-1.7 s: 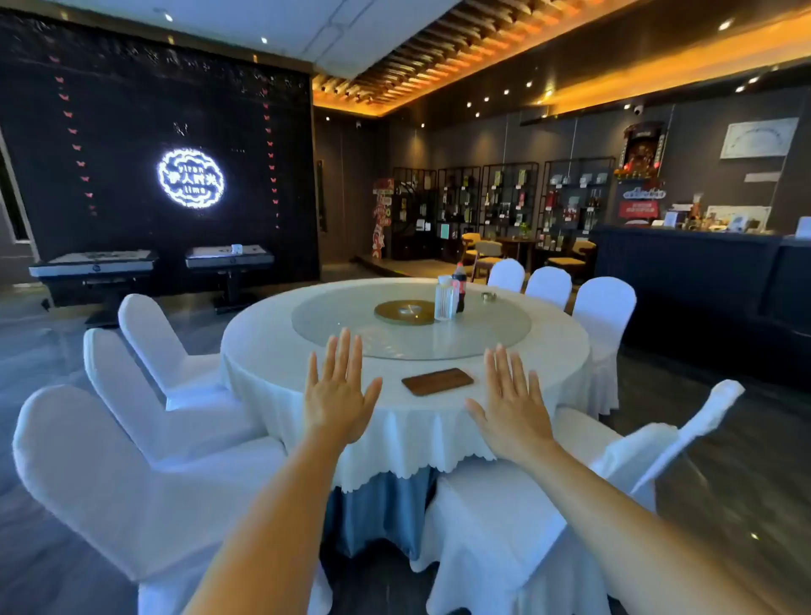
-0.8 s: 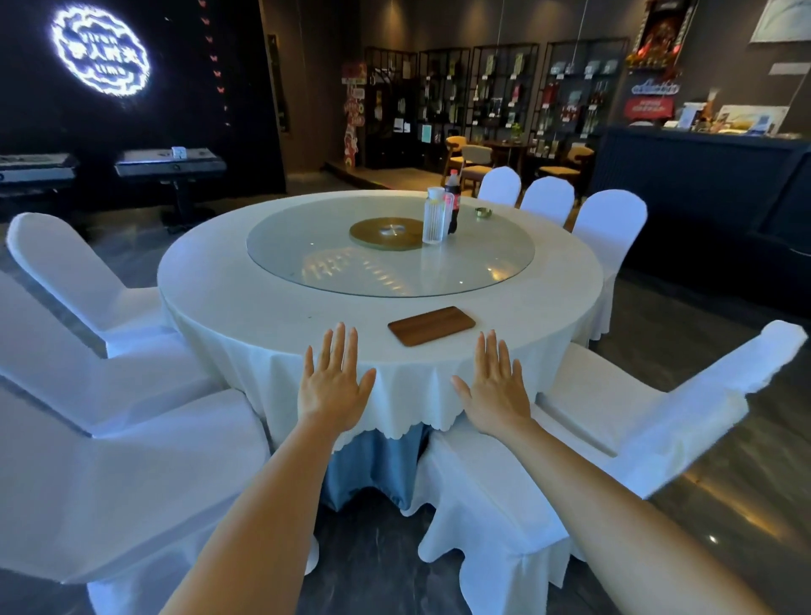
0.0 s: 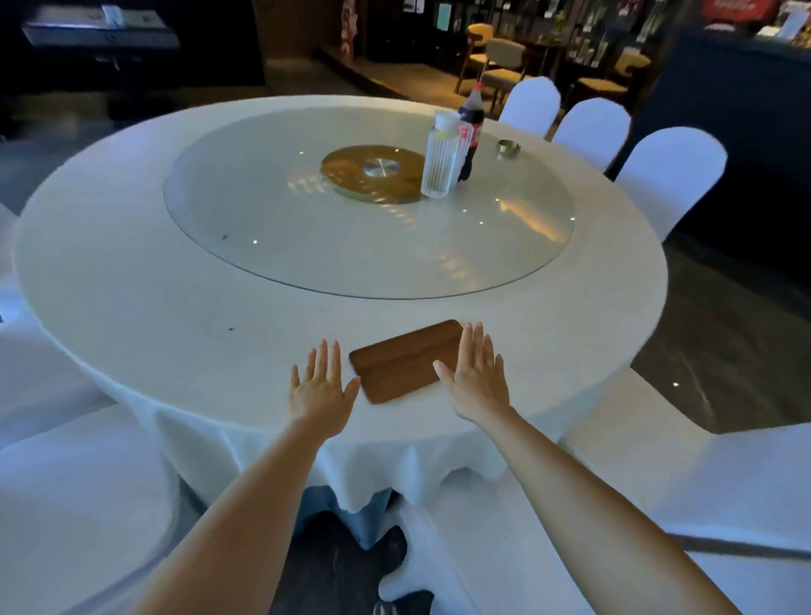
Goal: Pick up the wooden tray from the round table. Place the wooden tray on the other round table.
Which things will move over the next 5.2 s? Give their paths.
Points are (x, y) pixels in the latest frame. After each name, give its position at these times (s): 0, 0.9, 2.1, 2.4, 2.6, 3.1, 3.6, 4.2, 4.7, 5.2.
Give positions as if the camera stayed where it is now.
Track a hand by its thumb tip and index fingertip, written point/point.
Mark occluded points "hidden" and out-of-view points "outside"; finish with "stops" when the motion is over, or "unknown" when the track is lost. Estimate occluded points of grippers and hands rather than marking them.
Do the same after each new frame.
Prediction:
brown wooden tray: (409, 361) (414, 360) (375, 338) (307, 335) (225, 352) outside hidden hidden hidden hidden
left hand: (355, 373)/(332, 337) (370, 363)/(347, 372) (292, 336)/(289, 352) (202, 345)/(204, 364) (91, 382)/(102, 405) outside unknown
right hand: (439, 359)/(470, 324) (457, 339)/(474, 347) (443, 316)/(445, 334) (382, 301)/(385, 320) (313, 305)/(319, 326) (20, 405)/(39, 430) outside unknown

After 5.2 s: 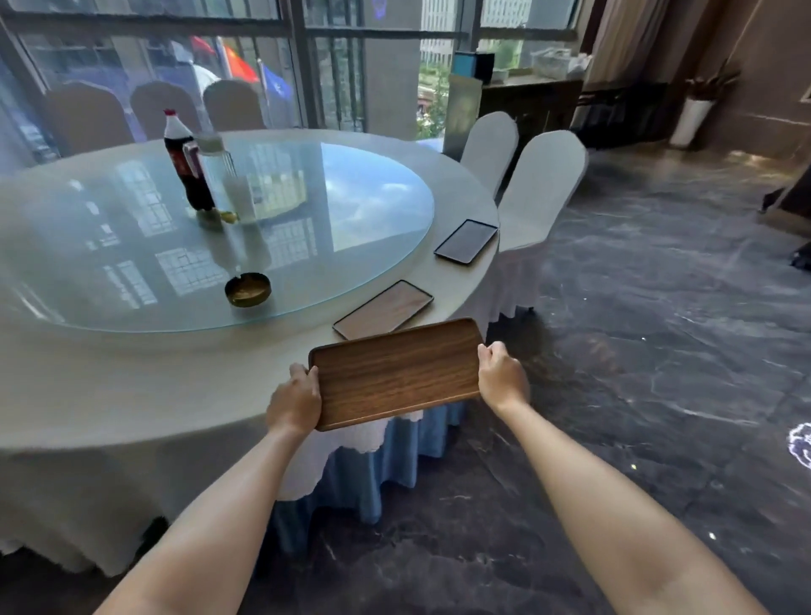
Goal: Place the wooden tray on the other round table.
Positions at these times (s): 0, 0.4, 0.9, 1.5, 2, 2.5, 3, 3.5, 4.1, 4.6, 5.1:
brown wooden tray: (397, 373) (406, 316) (388, 305) (386, 309) (396, 304) (396, 304) (396, 304) (396, 304) (396, 304) (396, 304) hidden
dark brown wooden tray: (466, 241) (466, 241) (466, 241) (466, 241) (466, 241) (466, 241) (467, 243) (460, 240) (393, 260) (384, 305) (386, 310)
left hand: (309, 364)/(305, 380) (339, 323)/(335, 340) (340, 324)/(337, 338) (338, 324)/(339, 338) (339, 323)/(339, 340) (430, 256)/(427, 268) (444, 253)/(438, 269) (427, 247)/(422, 264) (350, 269)/(349, 290) (335, 319)/(335, 338) (334, 326)/(336, 345)
right hand: (487, 343)/(487, 361) (461, 286)/(465, 300) (425, 276)/(431, 286) (418, 283)/(423, 290) (419, 278)/(422, 284) (470, 223)/(470, 225) (480, 220)/(483, 225) (478, 220)/(486, 229) (416, 233)/(422, 249) (410, 273)/(417, 286) (411, 278)/(418, 289)

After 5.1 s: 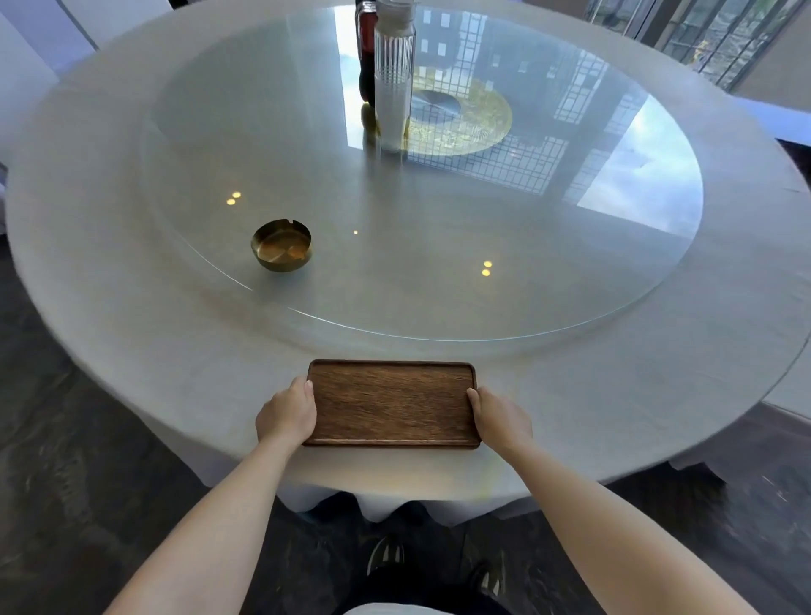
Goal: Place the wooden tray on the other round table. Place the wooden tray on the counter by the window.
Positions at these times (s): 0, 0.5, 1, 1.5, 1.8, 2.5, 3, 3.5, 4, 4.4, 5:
dark brown wooden tray: (393, 403) (391, 399) (475, 400) outside outside outside outside outside outside outside outside
left hand: (303, 376)/(298, 394) (329, 379)/(304, 399) (420, 361)/(388, 377) (763, 387)/(689, 385) outside outside outside outside outside outside outside
right hand: (475, 384)/(480, 402) (457, 390)/(474, 405) (542, 409)/(546, 430) outside outside outside outside outside outside outside outside

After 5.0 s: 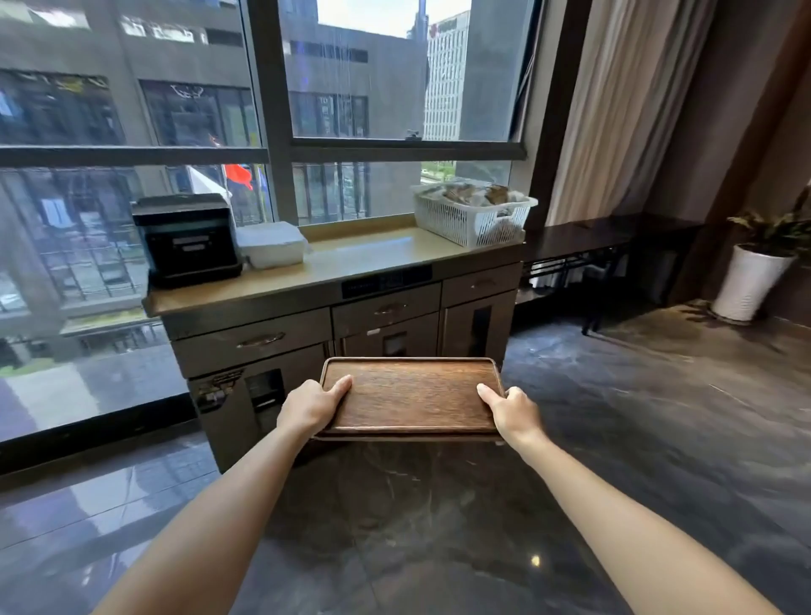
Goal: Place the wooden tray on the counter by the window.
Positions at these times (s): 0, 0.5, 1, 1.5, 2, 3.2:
dark brown wooden tray: (409, 397) (405, 282) (387, 248) (363, 237) (351, 235) (348, 237)
left hand: (348, 373)/(324, 398) (368, 269)/(352, 289) (361, 240)/(349, 258) (340, 231)/(331, 245) (330, 231)/(324, 244) (328, 232)/(318, 240)
right hand: (479, 380)/(493, 400) (445, 269)/(453, 284) (413, 236)/(420, 248) (385, 228)/(391, 236) (370, 226)/(376, 234) (367, 230)/(374, 235)

